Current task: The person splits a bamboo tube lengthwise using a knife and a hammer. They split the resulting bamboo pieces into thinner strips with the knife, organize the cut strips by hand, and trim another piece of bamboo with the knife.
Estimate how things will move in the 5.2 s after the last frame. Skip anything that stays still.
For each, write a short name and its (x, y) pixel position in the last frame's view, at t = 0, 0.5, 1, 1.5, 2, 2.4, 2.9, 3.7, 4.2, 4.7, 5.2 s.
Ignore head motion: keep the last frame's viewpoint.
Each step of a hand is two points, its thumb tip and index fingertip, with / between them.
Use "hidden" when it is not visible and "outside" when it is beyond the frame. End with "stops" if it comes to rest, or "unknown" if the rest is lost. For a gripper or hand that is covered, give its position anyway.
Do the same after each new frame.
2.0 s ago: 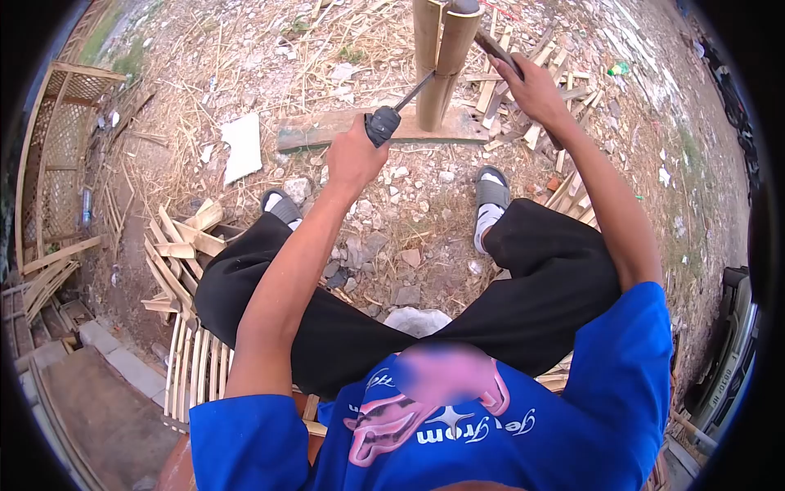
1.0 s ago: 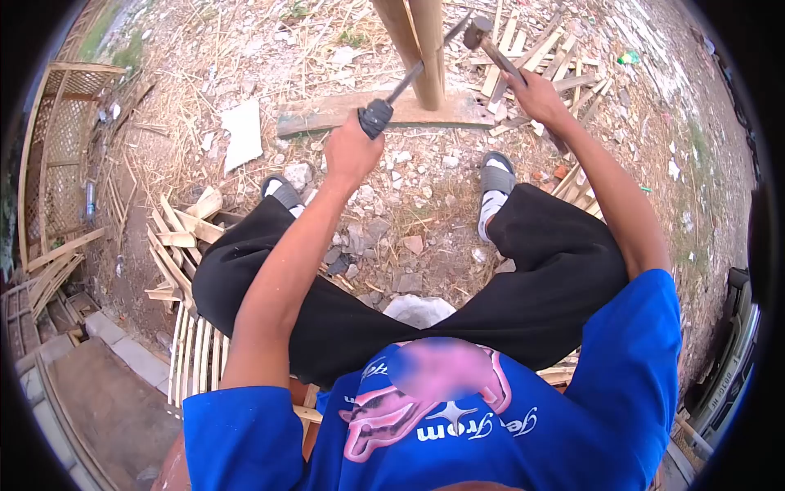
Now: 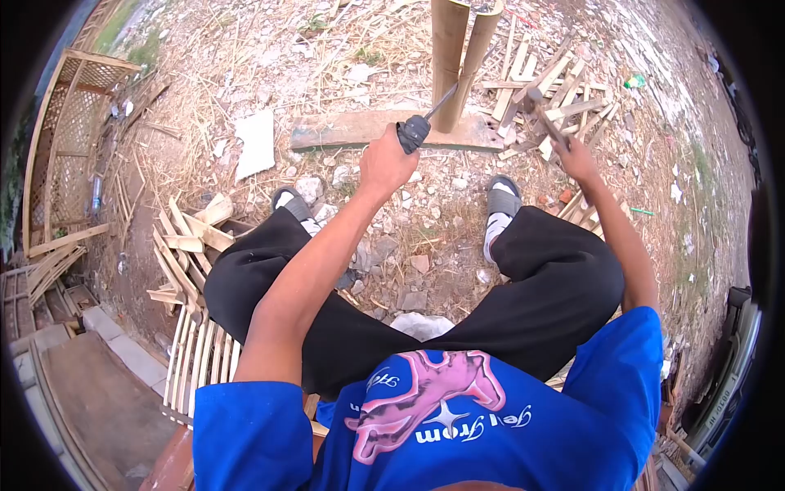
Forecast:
long knife with black wrapped handle: (437, 106) (457, 123) (476, 130) (465, 133) (471, 130) (469, 110) (453, 132) (455, 109) (459, 129) (469, 129) (447, 129)
hammer with wooden handle: (549, 126) (533, 196) stops
wide bamboo tube section: (449, 64) (456, 61) (469, 72) (459, 87) (446, 81) (435, 82) (439, 100) (427, 90) (433, 90) (447, 96) (439, 87)
left hand: (413, 152)/(396, 138) (467, 168)/(446, 153) (447, 102)/(440, 69) (499, 43)/(486, 35) (486, 23)/(456, 26) (458, 9)/(448, 6) (457, 24)/(450, 16) outside/(402, 3) (459, 16)/(435, 15) (495, 40)/(468, 38) unknown
right hand: (552, 141)/(563, 146) (526, 141)/(540, 146) (448, 158)/(458, 161) (442, 166)/(451, 157) (467, 175)/(469, 159) (492, 160)/(491, 149) (444, 173)/(447, 163) (464, 152)/(466, 135) (452, 151)/(466, 148) (463, 160)/(476, 151) (450, 152)/(464, 156)

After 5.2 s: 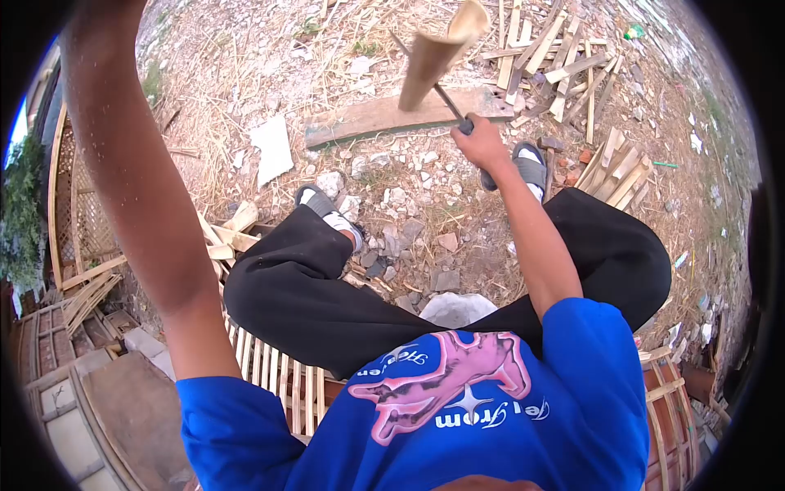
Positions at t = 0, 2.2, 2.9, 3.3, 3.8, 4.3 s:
long knife with black wrapped handle: (446, 101) (410, 48) (417, 108) (416, 104) (407, 105) (406, 66)
wide bamboo tube section: (429, 61) (370, 29) (384, 72) (356, 68) (345, 67) (365, 26)
right hand: (454, 123)/(468, 124) (409, 82)/(422, 79) (415, 134)/(426, 130) (431, 130)/(435, 119) (419, 127)/(423, 117) (407, 100)/(419, 93)

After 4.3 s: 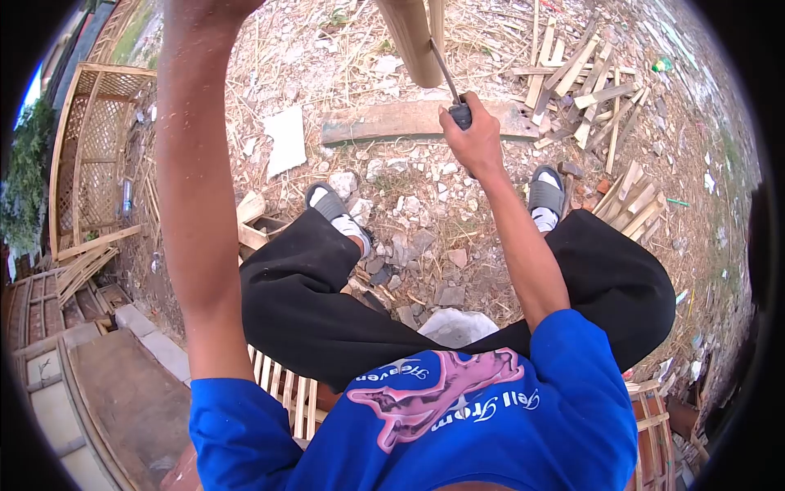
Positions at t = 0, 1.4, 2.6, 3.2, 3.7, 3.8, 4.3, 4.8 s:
long knife with black wrapped handle: (446, 76) (441, 114) (451, 119) (447, 119) (447, 123) (449, 124) (451, 128) (446, 121)
wide bamboo tube section: (408, 27) (387, 64) (428, 61) (384, 65) (407, 60) (415, 63) (424, 72) (423, 57)
narrower split bamboo half: hidden hidden hidden (404, 48) (423, 52) (427, 54) (433, 60) (435, 49)
right hand: (443, 113)/(456, 107) (451, 141)/(454, 129) (450, 144)/(460, 144) (456, 146)/(460, 135) (444, 150)/(454, 145) (447, 152)/(458, 145) (445, 155)/(456, 150) (441, 148)/(450, 142)

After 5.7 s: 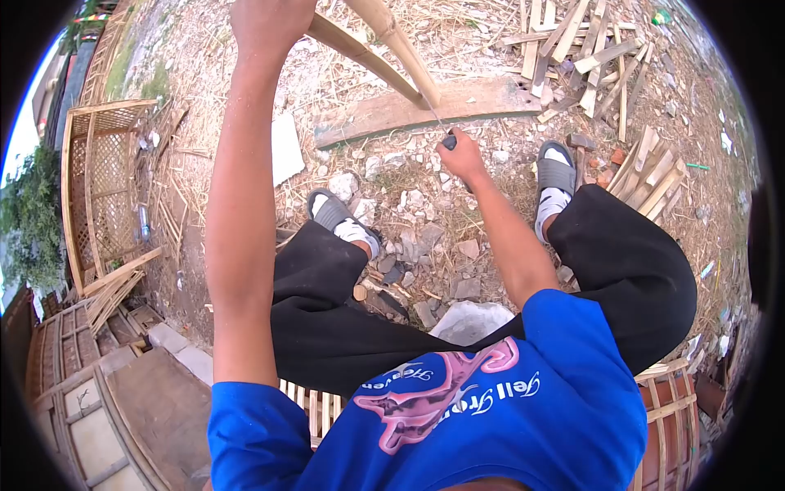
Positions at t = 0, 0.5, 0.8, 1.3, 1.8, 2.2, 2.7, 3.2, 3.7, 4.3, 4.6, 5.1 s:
long knife with black wrapped handle: (437, 118) (454, 133) (462, 150) (453, 156) (455, 158) (457, 167) (448, 186) (448, 186) (438, 179) (437, 190) (403, 164) (134, 162)
wide bamboo tube section: (362, 54) (367, 54) (372, 74) (338, 107) (338, 114) (321, 158) (260, 183) (248, 169) (242, 157) (243, 142) (240, 116) (324, 86)
narrower split bamboo half: (395, 39) (542, 119) (543, 156) (543, 156) (543, 156) (543, 156) (540, 156) (403, 93) stops
left hand: outside outside outside (289, 63)/(281, 59) (276, 93)/(269, 70) (277, 188)/(276, 141) (218, 172)/(225, 142) (210, 151)/(191, 116) (198, 144)/(182, 137) (209, 121)/(200, 120) (202, 90)/(196, 84) (299, 38)/(275, 31)
right hand: (437, 146)/(447, 137) (456, 157)/(467, 148) (468, 173)/(481, 159) (464, 185)/(475, 173) (463, 191)/(476, 179) (471, 207)/(487, 191) (526, 127)/(533, 120) (508, 78)/(492, 51) (462, 215)/(481, 192) (469, 229)/(487, 209) (439, 181)/(451, 173) (374, 176)/(385, 114)

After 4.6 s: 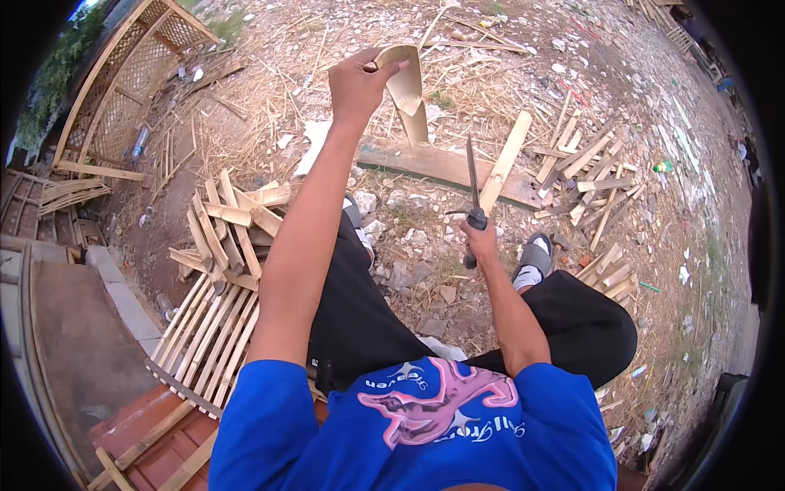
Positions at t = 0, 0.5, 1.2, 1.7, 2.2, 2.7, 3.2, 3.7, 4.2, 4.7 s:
long knife with black wrapped handle: (473, 190) (513, 96) (503, 95) (511, 99) (506, 101) (506, 99) (526, 105) (514, 111) (525, 117) (534, 105)
wide bamboo tube section: (408, 98) (460, 119) (467, 122) (470, 125) (468, 124) (466, 123) (490, 123) (479, 129) (485, 127) (502, 108)
left hand: (405, 64)/(391, 55) (471, 85)/(452, 68) (481, 93)/(462, 74) (484, 107)/(466, 100) (480, 105)/(465, 95) (475, 103)/(461, 93) (484, 134)/(471, 101) (492, 118)/(483, 111) (490, 142)/(474, 111) (509, 97)/(497, 86)
right hand: (461, 224)/(469, 223) (490, 179)/(507, 153) (479, 168)/(495, 145) (478, 173)/(499, 148) (474, 171)/(496, 145) (475, 171)/(493, 143) (486, 165)/(504, 146) (480, 178)/(497, 155) (486, 177)/(499, 161) (495, 167)/(514, 142)

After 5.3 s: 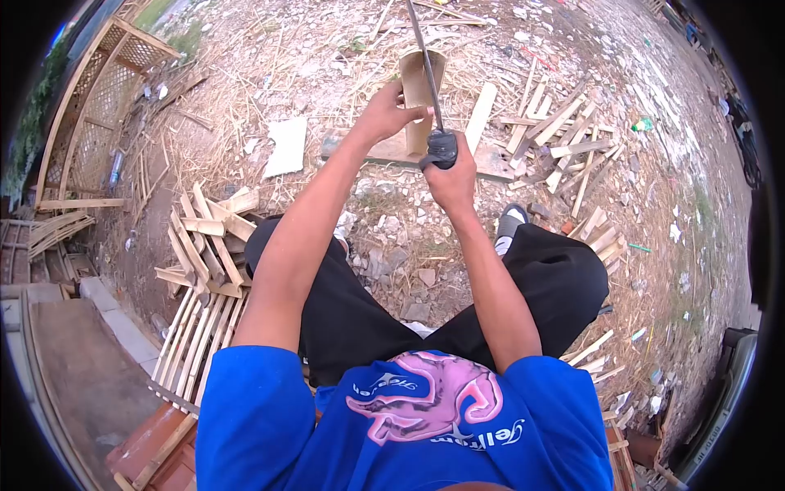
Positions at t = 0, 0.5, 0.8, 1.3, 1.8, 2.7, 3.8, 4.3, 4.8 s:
long knife with black wrapped handle: (432, 83) (409, 93) (416, 90) (417, 93) (433, 96) (428, 100) (453, 80) (416, 103) (436, 106)
wide bamboo tube section: (418, 103) (406, 106) (412, 103) (414, 103) (420, 105) (428, 99) (424, 74) (401, 104) (422, 103)
left hand: (429, 115)/(416, 86) (426, 97)/(412, 89) (433, 91)/(415, 85) (436, 94)/(414, 89) (435, 112)/(413, 93) (441, 104)/(422, 95) (397, 71)/(412, 58) (349, 64)/(377, 70) (396, 88)/(405, 102)
right hand: (427, 159)/(439, 137) (408, 168)/(422, 145) (416, 163)/(426, 143) (411, 165)/(423, 149) (419, 167)/(431, 152) (408, 167)/(419, 155) (430, 154)/(445, 133) (412, 171)/(423, 150) (419, 167)/(430, 154)

